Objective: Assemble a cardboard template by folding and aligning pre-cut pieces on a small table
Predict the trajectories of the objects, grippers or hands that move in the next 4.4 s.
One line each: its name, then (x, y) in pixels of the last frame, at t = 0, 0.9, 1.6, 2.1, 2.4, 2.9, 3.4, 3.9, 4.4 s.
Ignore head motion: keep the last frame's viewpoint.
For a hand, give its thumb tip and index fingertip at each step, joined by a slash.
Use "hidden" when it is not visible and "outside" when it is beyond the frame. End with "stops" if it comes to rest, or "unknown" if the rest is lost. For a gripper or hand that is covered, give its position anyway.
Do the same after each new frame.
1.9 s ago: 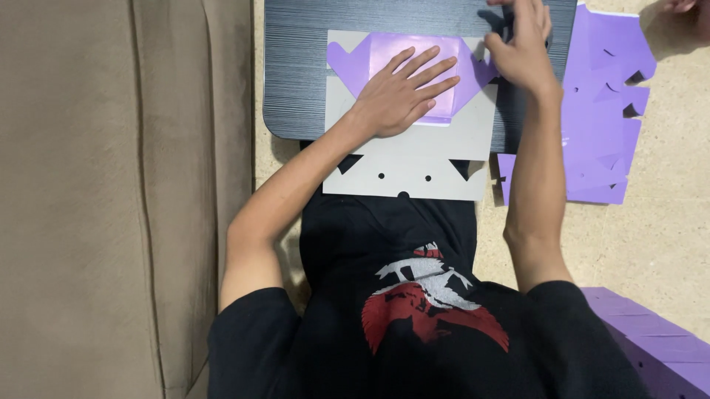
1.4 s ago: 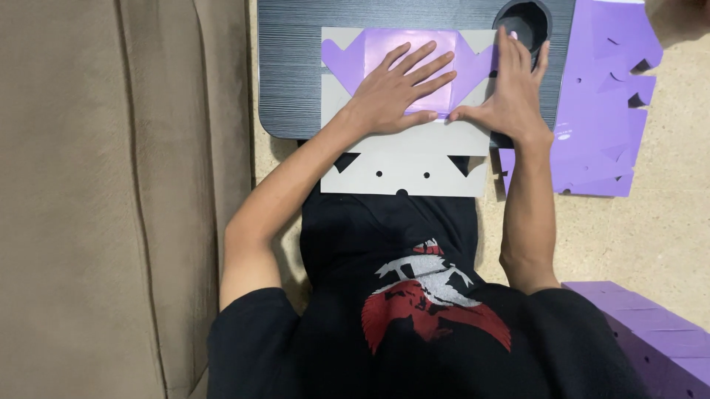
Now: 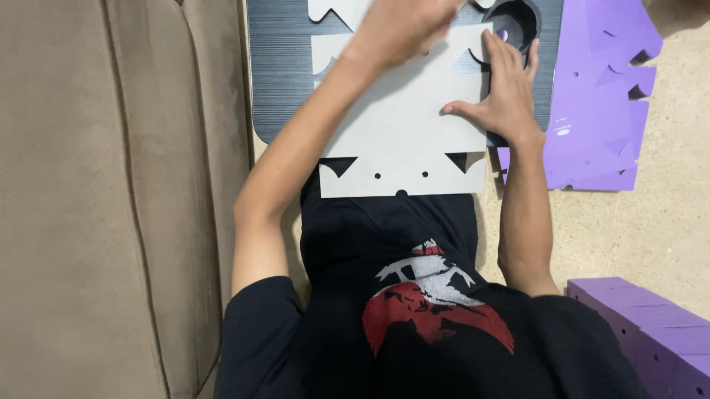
left hand: (451, 34)/(470, 5) (440, 89)/(444, 61) (423, 55)/(430, 39) (429, 64)/(429, 40) stops
right hand: (437, 112)/(487, 29) (443, 108)/(466, 45) (439, 106)/(438, 63) (447, 88)/(443, 58) (457, 42)/(475, 6) (446, 21)/outside (444, 30)/outside (438, 65)/outside (448, 22)/outside

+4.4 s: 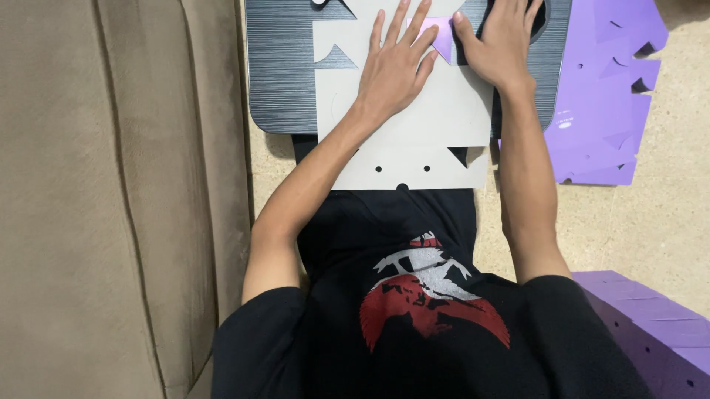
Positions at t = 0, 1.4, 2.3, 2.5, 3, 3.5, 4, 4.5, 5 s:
left hand: (435, 53)/(437, 30) (418, 45)/(433, 34) (424, 43)/(434, 33) (423, 43)/(433, 33) (424, 44)/(434, 33) (437, 44)/outside (433, 42)/outside (436, 46)/(430, 13) (429, 43)/(428, 18)
right hand: (455, 13)/outside (444, 57)/outside (451, 23)/outside (446, 46)/outside (445, 64)/outside (436, 54)/outside (466, 40)/(490, 6) (441, 63)/(442, 51) (437, 63)/(442, 49)

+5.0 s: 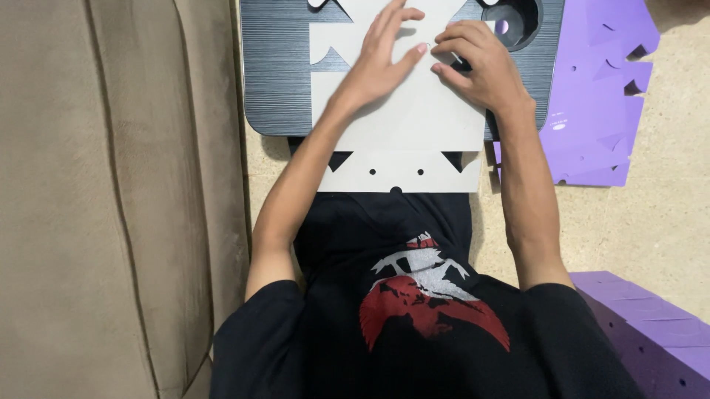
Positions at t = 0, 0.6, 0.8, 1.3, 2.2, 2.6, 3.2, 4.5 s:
left hand: (424, 44)/(423, 20) (331, 41)/(309, 7) (321, 31)/(311, 3) (331, 23)/(306, 15) (301, 23)/(320, 13) (338, 55)/(356, 23) (349, 36)/outside (379, 57)/outside
right hand: (432, 64)/(437, 50) (434, 64)/(437, 52) (434, 63)/(437, 52) (435, 63)/(438, 50) (434, 65)/(436, 50) (410, 85)/(417, 34) (402, 78)/(398, 44) (401, 76)/(394, 42)

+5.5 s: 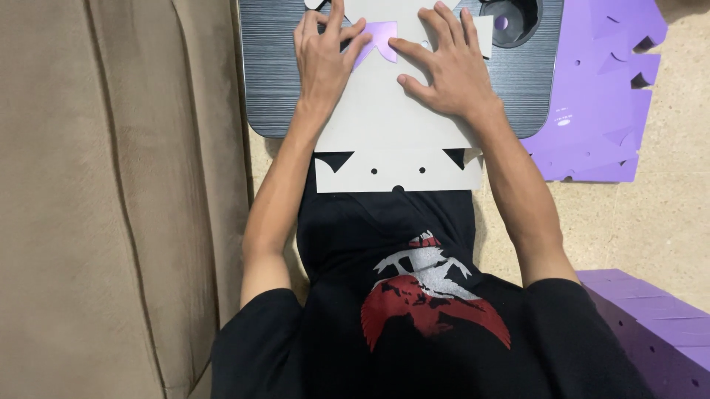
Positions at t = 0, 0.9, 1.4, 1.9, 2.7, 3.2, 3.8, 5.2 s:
left hand: (373, 35)/outside (377, 72)/outside (367, 40)/outside (366, 40)/outside (372, 57)/outside (370, 44)/outside (369, 68)/(360, 6) (325, 32)/outside
right hand: (399, 76)/(391, 41) (398, 74)/(392, 41) (400, 74)/(392, 41) (399, 73)/(392, 41) (399, 74)/(393, 41) (399, 73)/(392, 41) (398, 73)/(392, 40) (403, 70)/(407, 25)

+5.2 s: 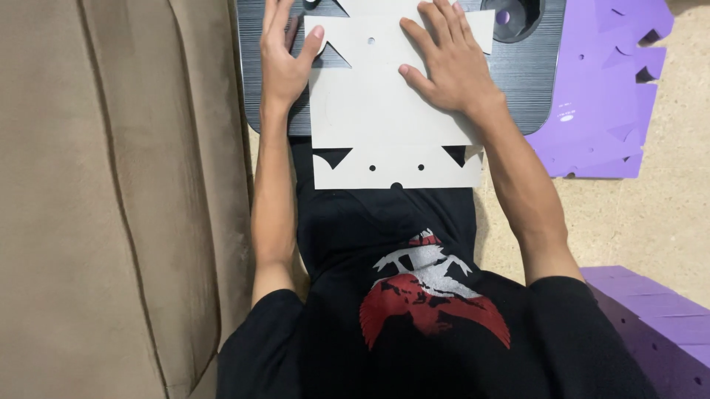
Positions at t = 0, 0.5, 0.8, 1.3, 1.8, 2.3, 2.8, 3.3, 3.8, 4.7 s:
white and purple die-cut cardboard template: (396, 93) (390, 69) stops
left hand: (321, 29)/outside (421, 116)/(423, 102) (428, 125)/(429, 96) (430, 121)/(433, 92) (430, 121)/(432, 92) (428, 122)/(431, 91) (430, 122)/(432, 92) (430, 123)/(433, 93) (426, 120)/(432, 95) (421, 104)/(430, 71)
right hand: (400, 67)/(404, 21) (398, 41)/(405, 5) (455, 50)/(464, 32) (464, 98)/(479, 86) (477, 96)/(477, 85) (473, 117)/(477, 89) (476, 122)/(482, 102) (478, 110)/(482, 105) (468, 126)/(476, 98) (425, 137)/(411, 130)

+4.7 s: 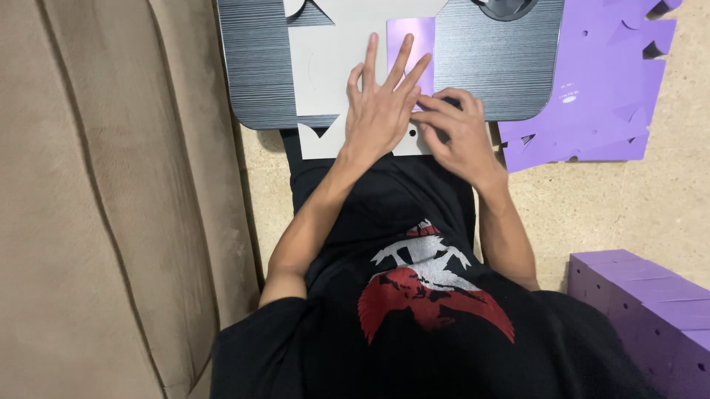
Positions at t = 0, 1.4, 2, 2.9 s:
right hand: (424, 124)/(410, 117) (443, 11)/outside (438, 8)/outside (436, 21)/outside

